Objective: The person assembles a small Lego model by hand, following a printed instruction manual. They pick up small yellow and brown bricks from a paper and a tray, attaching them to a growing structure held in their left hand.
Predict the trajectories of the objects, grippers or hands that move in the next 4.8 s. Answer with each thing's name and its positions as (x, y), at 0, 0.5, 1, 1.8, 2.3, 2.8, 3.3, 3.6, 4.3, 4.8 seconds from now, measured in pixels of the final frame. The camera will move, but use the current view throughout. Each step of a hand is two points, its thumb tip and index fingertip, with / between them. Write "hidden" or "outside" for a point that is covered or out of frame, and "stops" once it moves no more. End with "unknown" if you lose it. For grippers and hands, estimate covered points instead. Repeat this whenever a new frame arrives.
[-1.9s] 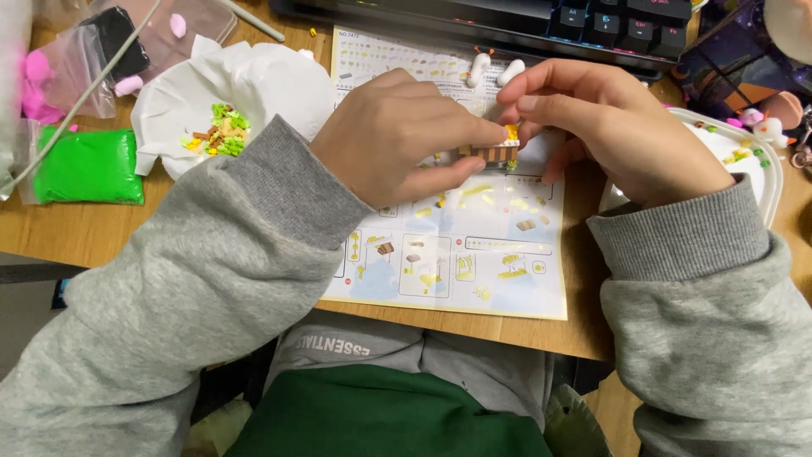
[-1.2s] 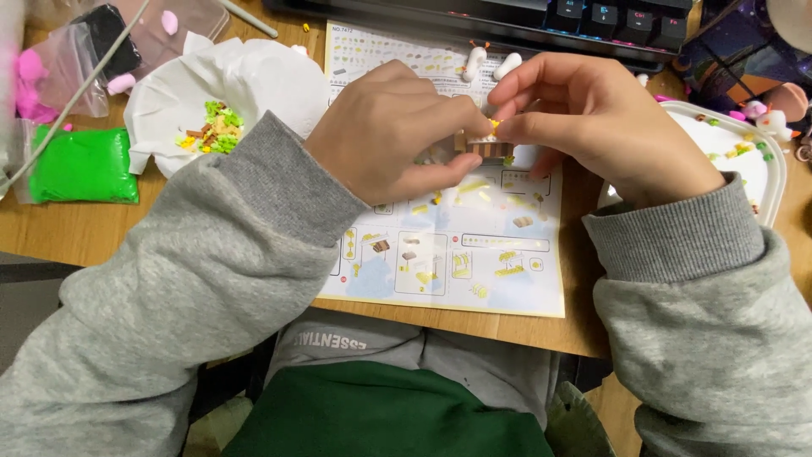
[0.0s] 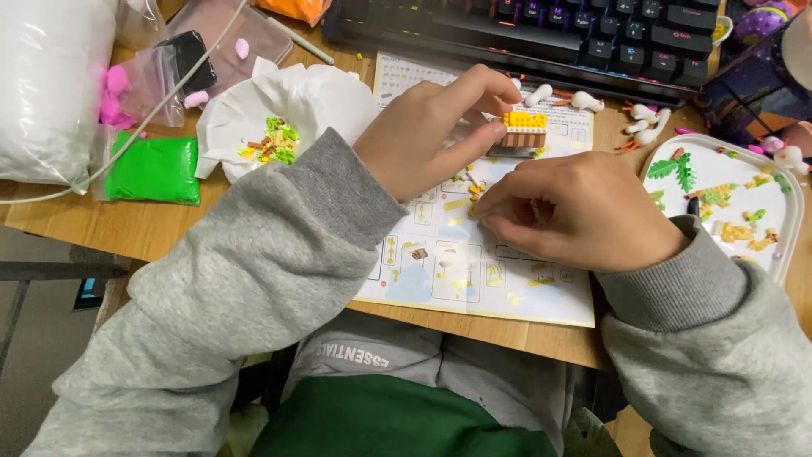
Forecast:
left hand: (501, 131)/(509, 106) (448, 77)/(475, 44) (441, 126)/(480, 93) (472, 187)/(477, 179) (458, 180)/(460, 180) (451, 140)/(463, 154) (453, 171)/(454, 174) (461, 171)/(446, 165) (443, 174)/(433, 159) (292, 196)/(222, 83)
right hand: (498, 220)/(480, 214) (495, 169)/(482, 158) (495, 183)/(487, 171) (507, 183)/(505, 171) (508, 200)/(510, 189) (519, 194)/(513, 187) (594, 174)/(583, 170) (587, 174)/(577, 172) (578, 146)/(576, 148) (341, 136)/(342, 135)

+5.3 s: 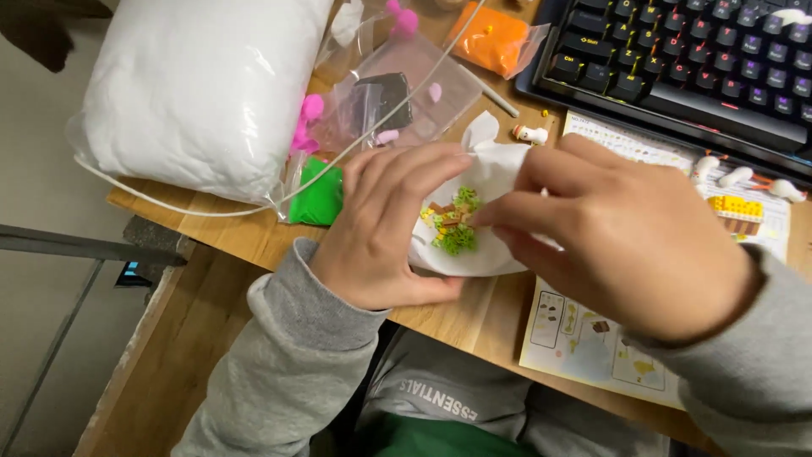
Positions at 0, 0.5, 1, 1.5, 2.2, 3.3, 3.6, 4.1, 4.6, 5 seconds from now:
white paper-lined bowl of tiny bricks: (467, 216) (459, 221) (448, 213) (465, 217) (468, 203) (567, 202) stops
tiny yellow brick: hidden hidden hidden (455, 213) (769, 193) hidden hidden outside outside outside
left hand: (468, 274)/(461, 166) (463, 281)/(465, 173) (460, 276)/(444, 157) (459, 274)/(444, 159) (475, 272)/(454, 150) outside outside outside (754, 250)/(775, 190) (747, 243)/(749, 210)
right hand: (510, 224)/(486, 220) (483, 230)/(471, 218) (455, 235)/(462, 231) (472, 219)/(458, 208) (792, 186)/(770, 195) outside outside outside outside outside

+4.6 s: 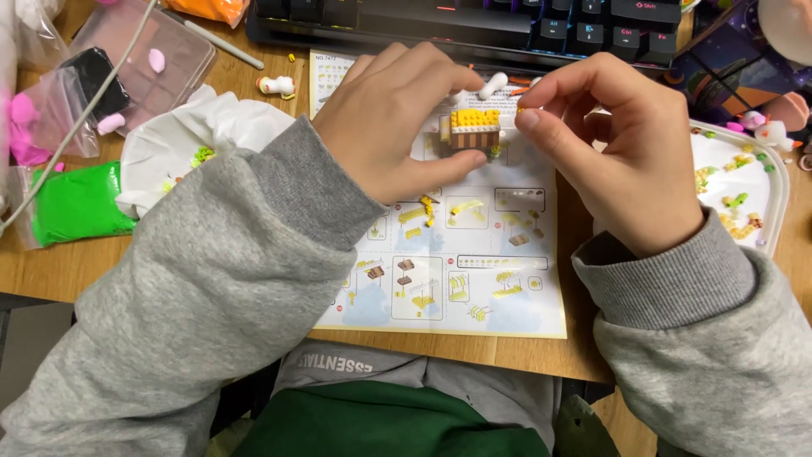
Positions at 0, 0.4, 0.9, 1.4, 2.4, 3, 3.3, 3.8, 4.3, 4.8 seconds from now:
small brick model with yellow top and brown stripes: (473, 128) (474, 131) (475, 133) (474, 134) (481, 149) stops
tiny yellow brick: (520, 109) (531, 107) hidden hidden (544, 97) (618, 72) (655, 60) (599, 81) (535, 112) (520, 124)
left hand: (481, 159)/(480, 92) (476, 153)/(474, 118) (477, 158)/(476, 115) (474, 156)/(470, 119) (476, 163)/(475, 129) (138, 109)/(108, 51) (134, 165)/(122, 138) (260, 181)/(242, 175) (472, 131)/(482, 92) (466, 155)/(477, 113)
right hand: (523, 105)/(533, 107) (532, 104)/(543, 103) (536, 105)/(551, 107) (528, 112)/(547, 113) (545, 97)/(558, 96) (642, 70)/(638, 92) (668, 54)/(644, 102) (605, 83)/(610, 73) (538, 113)/(546, 112) (526, 121)/(530, 119)

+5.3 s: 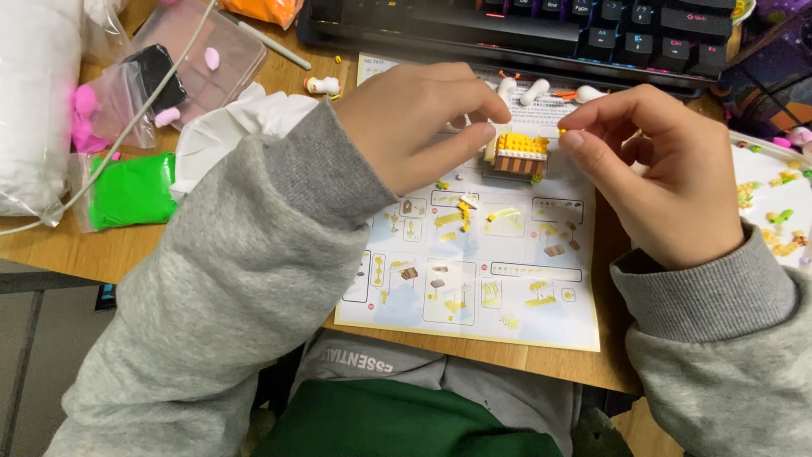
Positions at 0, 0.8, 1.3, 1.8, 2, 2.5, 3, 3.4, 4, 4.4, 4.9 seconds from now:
small brick model with yellow top and brown stripes: (519, 154) (519, 154) (518, 154) (515, 154) (516, 157) (517, 157) (520, 164) (519, 172) (520, 173) (521, 168) (524, 165)
tiny yellow brick: (562, 131) (553, 138) (545, 143) (540, 147) (538, 149) (538, 149) (546, 160) (549, 155) (538, 162) (539, 158) hidden
left hand: (491, 129)/(500, 125) (480, 128)/(495, 127) (510, 184)/(530, 129) (510, 177)/(519, 142) (510, 178)/(522, 143) (511, 178)/(520, 145) (509, 181)/(532, 145) (507, 191)/(531, 158) (512, 189)/(535, 157) (515, 183)/(535, 154) (517, 181)/(541, 148)
right hand: (569, 129)/(572, 127) (556, 136)/(561, 138) (551, 143)/(553, 142) (547, 147)/(550, 143) (545, 150)/(548, 146) (549, 155)/(549, 150) (553, 162)/(559, 157) (556, 155)/(561, 149) (543, 164)/(549, 157) (547, 158)/(547, 151) (550, 149)/(549, 153)

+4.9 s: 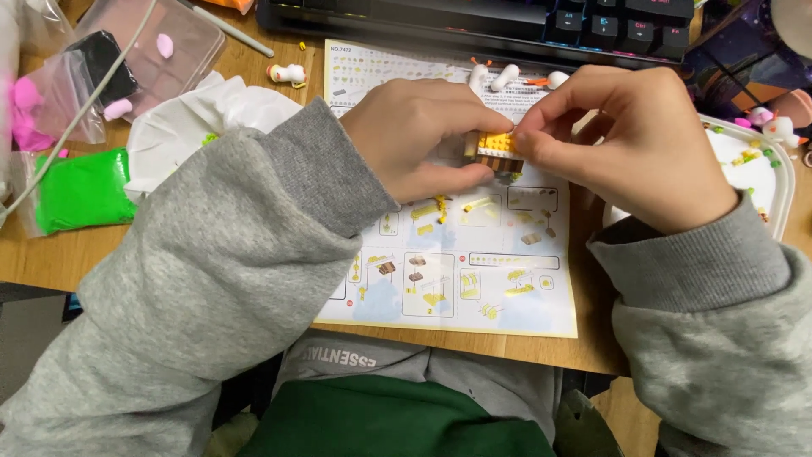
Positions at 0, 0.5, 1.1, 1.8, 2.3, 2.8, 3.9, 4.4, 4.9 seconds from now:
tiny yellow brick: hidden hidden hidden hidden hidden hidden (462, 211) (532, 211) (438, 258)
left hand: (492, 168)/(515, 134) (493, 165)/(510, 124) (490, 168)/(502, 126) (494, 169)/(505, 127) (496, 170)/(507, 129) (493, 173)/(505, 127) (491, 171)/(503, 127) stops
right hand: (523, 135)/(522, 139) (510, 129)/(519, 142) (518, 128)/(515, 133) (520, 127)/(523, 136) (527, 130)/(517, 138) (519, 135)/(518, 140) (470, 226)/(476, 220) (540, 213)/(544, 203) (500, 274)/(492, 259)

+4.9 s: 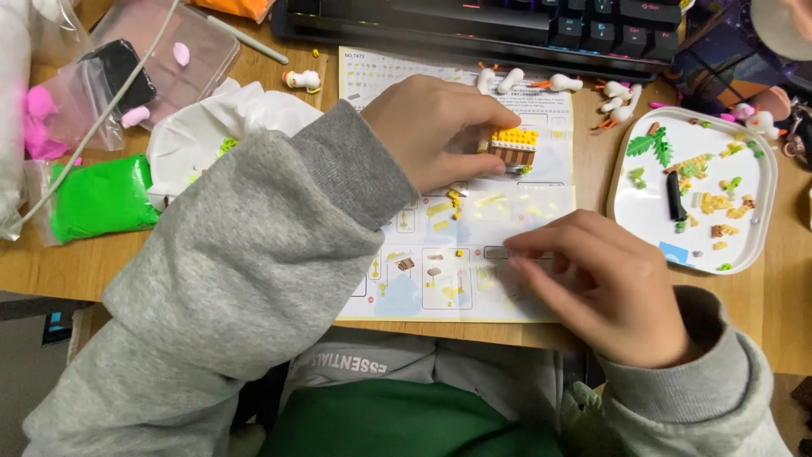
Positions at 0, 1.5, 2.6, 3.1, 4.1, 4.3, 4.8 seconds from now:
left hand: (501, 167)/(509, 128) (499, 155)/(522, 136) (518, 174)/(515, 124) (488, 297)/(499, 287) (503, 162)/(517, 73) (507, 159)/(515, 130) (512, 175)/(509, 135)
right hand: (520, 265)/(512, 251) (559, 99)/(563, 103) (547, 116)/(550, 116) (539, 123)/(541, 124) (535, 129)/(532, 125) (533, 130)/(533, 126) (540, 137)/(530, 132)

